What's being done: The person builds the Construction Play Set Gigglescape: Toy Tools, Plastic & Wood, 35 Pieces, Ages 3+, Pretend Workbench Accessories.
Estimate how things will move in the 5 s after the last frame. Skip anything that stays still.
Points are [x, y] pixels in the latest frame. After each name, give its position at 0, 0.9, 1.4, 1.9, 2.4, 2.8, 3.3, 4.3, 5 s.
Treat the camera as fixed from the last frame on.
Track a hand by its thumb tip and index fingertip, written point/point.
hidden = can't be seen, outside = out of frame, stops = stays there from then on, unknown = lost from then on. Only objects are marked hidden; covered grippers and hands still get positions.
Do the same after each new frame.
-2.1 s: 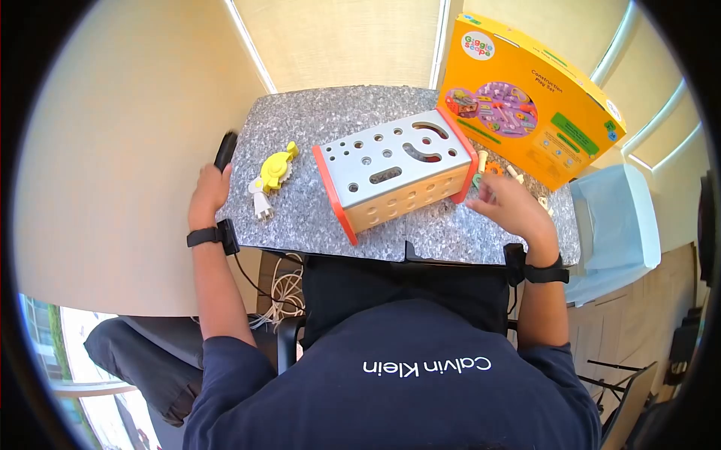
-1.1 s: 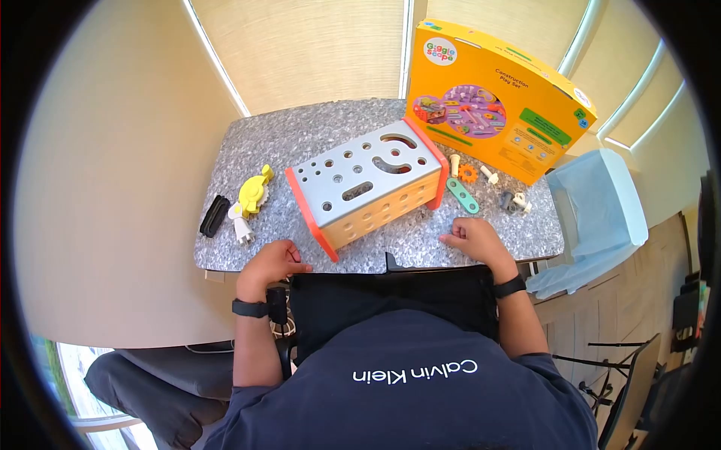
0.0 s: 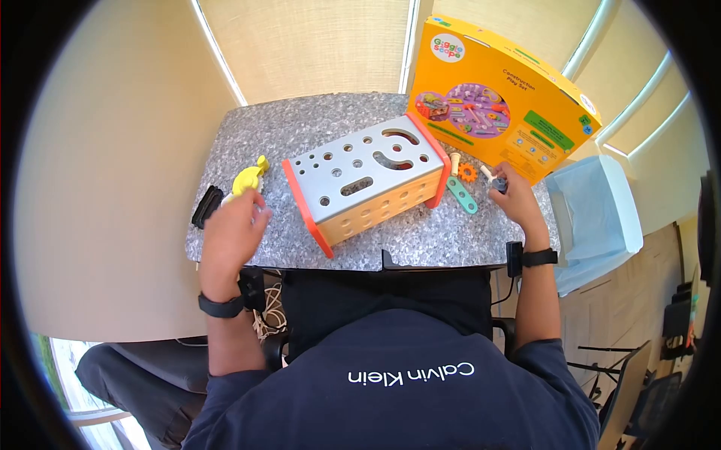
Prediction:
wooden toy workbench with red ends: [365, 183] [367, 184] [367, 183] [366, 183] [357, 182] [351, 176] [387, 175] [393, 184] [395, 186]
gray toy bolt: [499, 184] [411, 207] [404, 198] hidden hidden hidden hidden [358, 167] [355, 170]
gray toy nut: [510, 211] [510, 211] [510, 211] [509, 210] [509, 209] [503, 198] [464, 176] [372, 168] [369, 169]
left hand: [275, 217]/[260, 206] [369, 210]/[364, 149] [371, 215]/[366, 151] [407, 196]/[426, 162] [390, 201]/[416, 168] [378, 194]/[408, 158] [358, 147]/[324, 112] [328, 143]/[362, 137] [327, 148]/[362, 141]
right hand: [492, 189]/[495, 173] [412, 231]/[414, 212] [412, 190]/[432, 139] [472, 199]/[472, 162] [508, 212]/[508, 201] [495, 200]/[495, 188] [460, 182]/[462, 166] [376, 175]/[373, 154] [373, 148]/[369, 166]

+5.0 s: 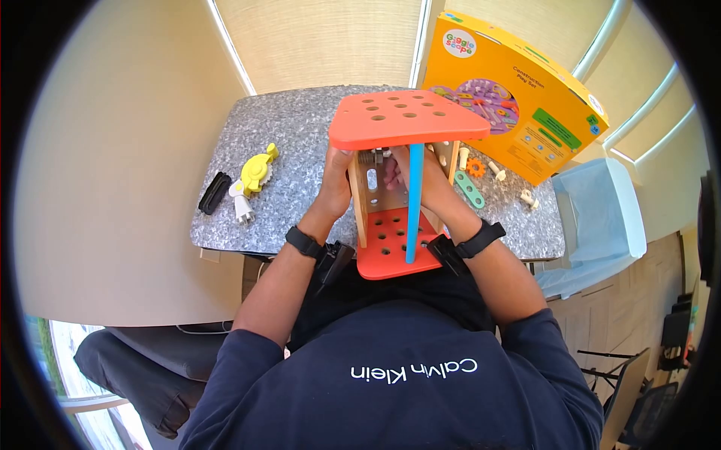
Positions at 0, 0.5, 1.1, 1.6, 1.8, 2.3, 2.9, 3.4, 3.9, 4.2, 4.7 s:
left hand: [339, 135]/[373, 130] [343, 138]/[375, 131] [344, 141]/[381, 136] [342, 143]/[382, 140] [341, 142]/[378, 137] [348, 143]/[374, 134] [341, 145]/[369, 136] [349, 147]/[374, 138] [348, 148]/[378, 142] [345, 147]/[372, 141] [350, 149]/[377, 144]
right hand: [384, 137]/[379, 155] [376, 147]/[374, 149] [374, 145]/[374, 158] [376, 145]/[376, 162] [378, 145]/[376, 158] [376, 153]/[373, 157] [374, 151]/[371, 159] [375, 153]/[370, 158] stops

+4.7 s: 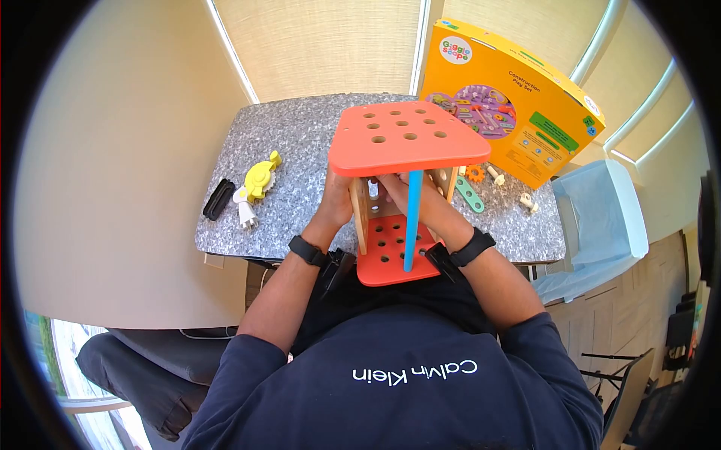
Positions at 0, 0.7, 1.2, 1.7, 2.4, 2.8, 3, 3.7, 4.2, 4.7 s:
left hand: [349, 155]/[377, 151] [347, 159]/[376, 153] [344, 157]/[370, 147] [346, 158]/[371, 149] [347, 159]/[373, 150] [348, 158]/[370, 149] [345, 160]/[371, 149] [344, 165]/[370, 156] [348, 168]/[371, 148] [398, 193]/[361, 119]
right hand: [372, 163]/[367, 161] [371, 165]/[368, 169] [373, 163]/[369, 158] [369, 167]/[365, 164] [369, 168]/[366, 162] [370, 171]/[367, 166] [371, 170]/[369, 167] [366, 170]/[372, 186] [369, 167]/[372, 190] [475, 161]/[441, 149]

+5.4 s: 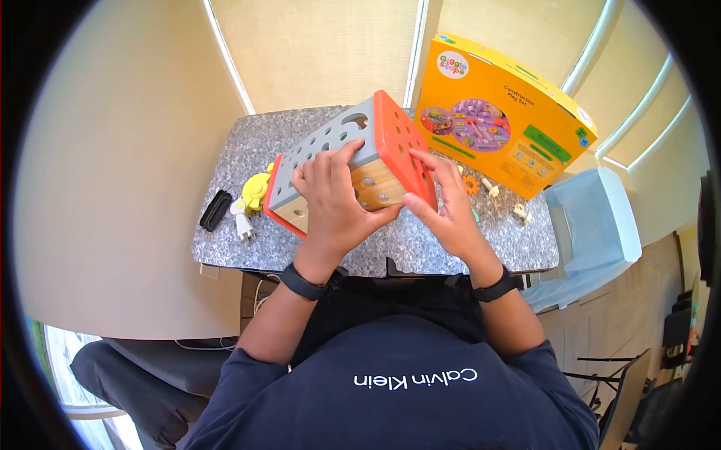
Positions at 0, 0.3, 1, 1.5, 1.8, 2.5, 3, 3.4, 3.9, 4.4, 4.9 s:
wooden toy workbench with red ends: [351, 171] [348, 170] [369, 172] [373, 170] stops
cream toy bolt: hidden hidden hidden hidden hidden [458, 173] [458, 173] [446, 162] hidden hidden hidden
orange toy gear: [470, 184] [470, 184] [470, 184] [470, 184] [470, 184] [470, 184] [470, 183] [470, 183] [470, 182] [474, 168] [428, 180]
left hand: [395, 200]/[359, 140] [403, 197]/[371, 147] [351, 187]/[326, 143] [361, 192]/[335, 149] [359, 185]/[333, 147] [320, 173]/[333, 143] [315, 172]/[332, 144] [316, 174]/[332, 144] [316, 173]/[331, 144] [321, 172]/[330, 145] [408, 190]/[399, 175]
right hand: [406, 195]/[415, 150] [399, 191]/[415, 153] [421, 175]/[425, 150] [426, 166]/[437, 153] [442, 177]/[453, 172] [486, 192]/[488, 174] [455, 169]/[462, 152] [450, 163]/[451, 155] [469, 186]/[473, 177] [466, 170]/[476, 158] [410, 200]/[409, 159]

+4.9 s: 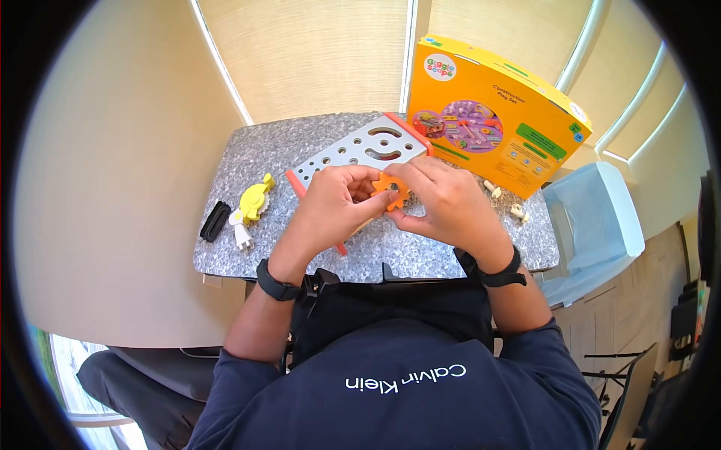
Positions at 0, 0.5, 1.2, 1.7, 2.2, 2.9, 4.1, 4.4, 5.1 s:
wooden toy workbench with red ends: [360, 174] [360, 174] [360, 174] [360, 174] [366, 179] [364, 182] [366, 179] [380, 185] [384, 186]
gray toy bolt: [399, 184] [399, 184] [399, 184] [399, 184] [399, 184] hidden [403, 186] [412, 200] hidden
cream toy bolt: hidden [423, 176] [396, 188] [390, 215] [380, 212] [375, 211] [376, 208] [376, 217] [382, 218]
orange toy gear: [390, 191] [391, 191] [388, 188] [395, 220] [383, 215] [370, 205] [371, 205] [373, 212] [373, 218]
teal three-hole strip: [458, 209] [458, 209] [458, 209] [458, 209] [458, 209] [458, 209] [453, 203] [470, 196] [341, 185]
left hand: [395, 196]/[387, 182] [385, 181]/[390, 183] [385, 179]/[393, 174] [362, 175]/[360, 169] [341, 162]/[321, 155] [342, 167]/[320, 158] [300, 163]/[304, 161] [311, 154]/[318, 156] [314, 152]/[321, 156]
right hand: [398, 207]/[394, 166] [414, 183]/[411, 151] [396, 195]/[388, 162] [399, 223]/[395, 205] [388, 220]/[381, 204] [376, 211]/[387, 194] [451, 211]/[460, 198] [466, 203]/[474, 197] [343, 194]/[340, 172]

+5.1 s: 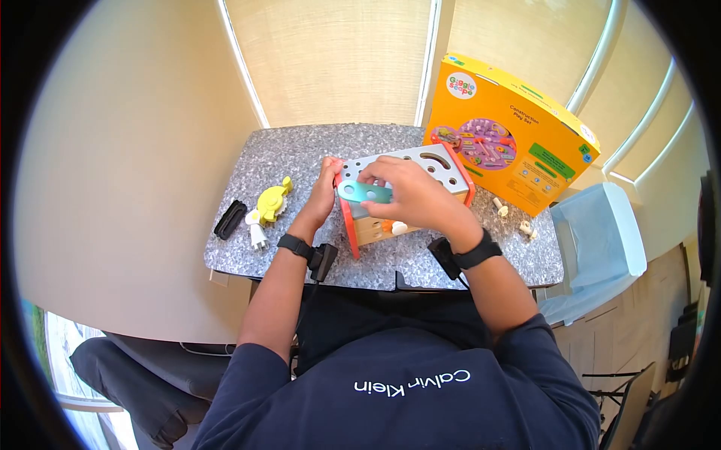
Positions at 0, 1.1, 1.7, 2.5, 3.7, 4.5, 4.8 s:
yellow toy circular saw: [270, 205] [279, 157] [350, 135] [357, 139] [360, 161] [358, 176] [356, 160]
left hand: [337, 158]/[344, 164] [284, 178]/[271, 160] [344, 142]/[346, 114] [346, 145]/[350, 120] [331, 157]/[352, 134] [328, 151]/[354, 133] [321, 141]/[351, 132]
right hand: [367, 201]/[365, 180] [402, 173]/[406, 151] [402, 174]/[406, 152] [402, 175]/[407, 152] [404, 191]/[379, 168] [397, 215]/[384, 203] [405, 187]/[386, 157]

